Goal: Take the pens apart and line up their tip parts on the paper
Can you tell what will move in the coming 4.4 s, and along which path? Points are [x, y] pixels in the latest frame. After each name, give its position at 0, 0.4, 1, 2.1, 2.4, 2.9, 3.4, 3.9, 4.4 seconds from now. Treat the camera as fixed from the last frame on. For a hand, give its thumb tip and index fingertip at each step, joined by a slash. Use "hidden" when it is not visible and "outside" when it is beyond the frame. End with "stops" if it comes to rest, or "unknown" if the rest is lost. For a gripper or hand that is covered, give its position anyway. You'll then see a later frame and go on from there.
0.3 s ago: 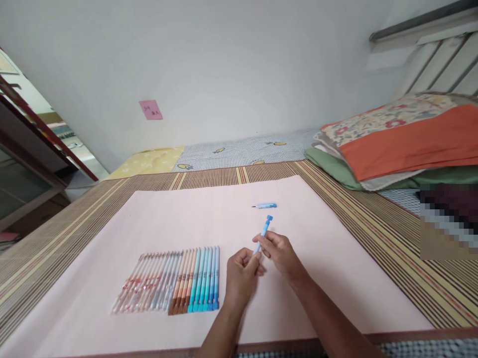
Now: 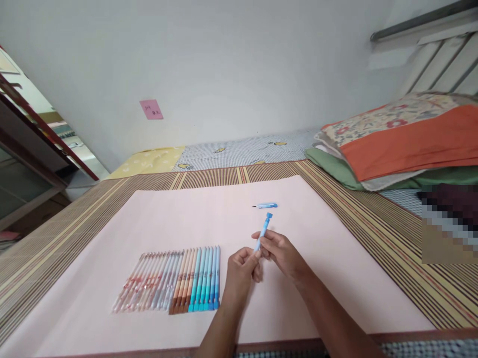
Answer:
light blue pen: [261, 237] [272, 243] [268, 246] [263, 252] [258, 251] [254, 258] [240, 274] [226, 279] [226, 278]
left hand: [263, 250]/[262, 263] [270, 255]/[262, 265] [264, 254]/[258, 264] [255, 249]/[255, 250] [252, 247]/[252, 250] [250, 245]/[243, 255] [167, 240]/[171, 240] [156, 244]/[158, 244] [161, 243]/[162, 243]
right hand: [259, 237]/[251, 239] [288, 217]/[275, 227] [286, 222]/[275, 231] [280, 223]/[262, 238] [273, 225]/[257, 241] [251, 261]/[259, 261] [233, 275]/[234, 251] [233, 289]/[236, 290] [235, 311]/[230, 306]

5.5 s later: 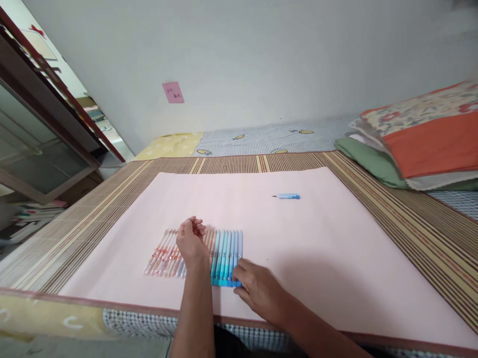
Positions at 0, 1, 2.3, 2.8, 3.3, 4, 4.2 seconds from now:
pale blue pen front barrel: [286, 195] [282, 194] [289, 216] [288, 221] [250, 214] [253, 215] [257, 216]
white pen refill: [281, 197] [278, 196] [280, 211] [281, 216] [283, 217] stops
left hand: [193, 219]/[193, 219] [196, 217]/[197, 218] [202, 215]/[203, 216] [253, 218]/[251, 220] [248, 221]/[245, 220] [250, 220]/[248, 221] [252, 221]/[251, 223]
right hand: [237, 289]/[236, 287] [290, 198]/[280, 194] [291, 218]/[286, 217] [292, 221]/[283, 223] [304, 208]/[298, 207] [299, 223]/[296, 225] [298, 222]/[296, 225]

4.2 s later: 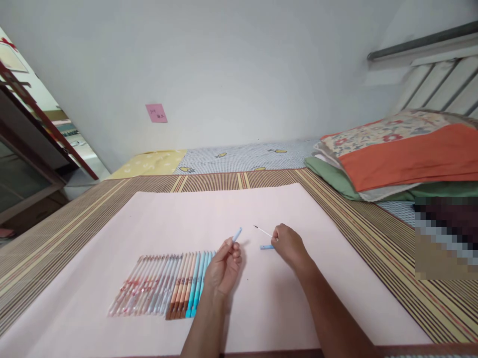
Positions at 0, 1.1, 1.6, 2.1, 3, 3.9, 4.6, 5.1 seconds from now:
pale blue pen front barrel: [237, 236] [245, 239] [242, 241] [238, 241] [243, 236] [246, 239] [242, 245] [248, 246]
blue pen rear barrel with clicker: [268, 247] [268, 247] [268, 247] [268, 247] [272, 247] [280, 230] [277, 234] [280, 230]
white pen refill: [266, 233] [267, 228] [260, 233] [253, 233] [251, 225] [259, 232] hidden hidden
left hand: [233, 240]/[232, 243] [242, 242]/[239, 241] [245, 243]/[242, 241] [244, 244]/[238, 239] [239, 241]/[238, 248] [242, 243]/[241, 245] [245, 243]/[243, 246] [249, 241]/[249, 253]
right hand: [278, 238]/[276, 241] [276, 220]/[275, 226] [274, 221]/[267, 225] [260, 226]/[251, 230] [275, 250]/[271, 250] [276, 231]/[273, 227] [266, 239]/[265, 235] [261, 240]/[259, 237]

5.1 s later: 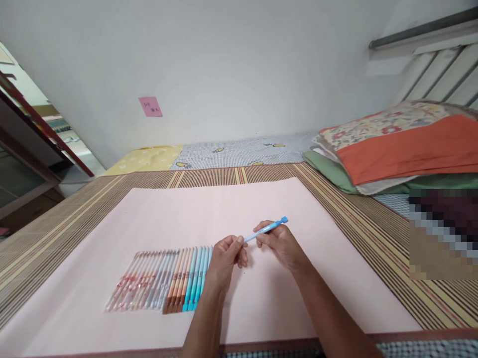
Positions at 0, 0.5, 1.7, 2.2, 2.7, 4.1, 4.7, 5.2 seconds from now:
pale blue pen front barrel: [243, 242] [249, 237] [251, 236] [247, 239] [251, 235] [235, 234] [234, 235] [224, 307]
blue pen rear barrel with clicker: [273, 226] [272, 220] [272, 215] [268, 216] [268, 213] [266, 229] [268, 232] outside
left hand: [244, 236]/[245, 248] [248, 235]/[246, 235] [253, 237]/[250, 241] [250, 240]/[249, 242] [250, 237]/[248, 246] [234, 236]/[232, 237] [236, 235]/[233, 234] [221, 288]/[222, 291]
right hand: [257, 235]/[255, 232] [256, 225]/[259, 233] [260, 221]/[263, 229] [259, 220]/[258, 228] [260, 223]/[253, 224] [280, 220]/[254, 226] [282, 216]/[255, 229] [228, 337]/[234, 333]

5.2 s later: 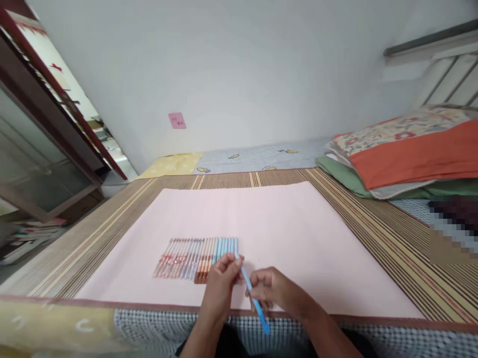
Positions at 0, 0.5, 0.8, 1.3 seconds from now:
pale blue pen front barrel: [244, 274] [251, 272] [246, 247] [239, 248]
blue pen rear barrel with clicker: [260, 313] [261, 303] [249, 268] [240, 268]
left hand: [242, 260]/[241, 265] outside outside outside
right hand: [247, 295]/[252, 296] [249, 289]/[255, 284] [241, 257]/[246, 254] [245, 270]/[241, 263]

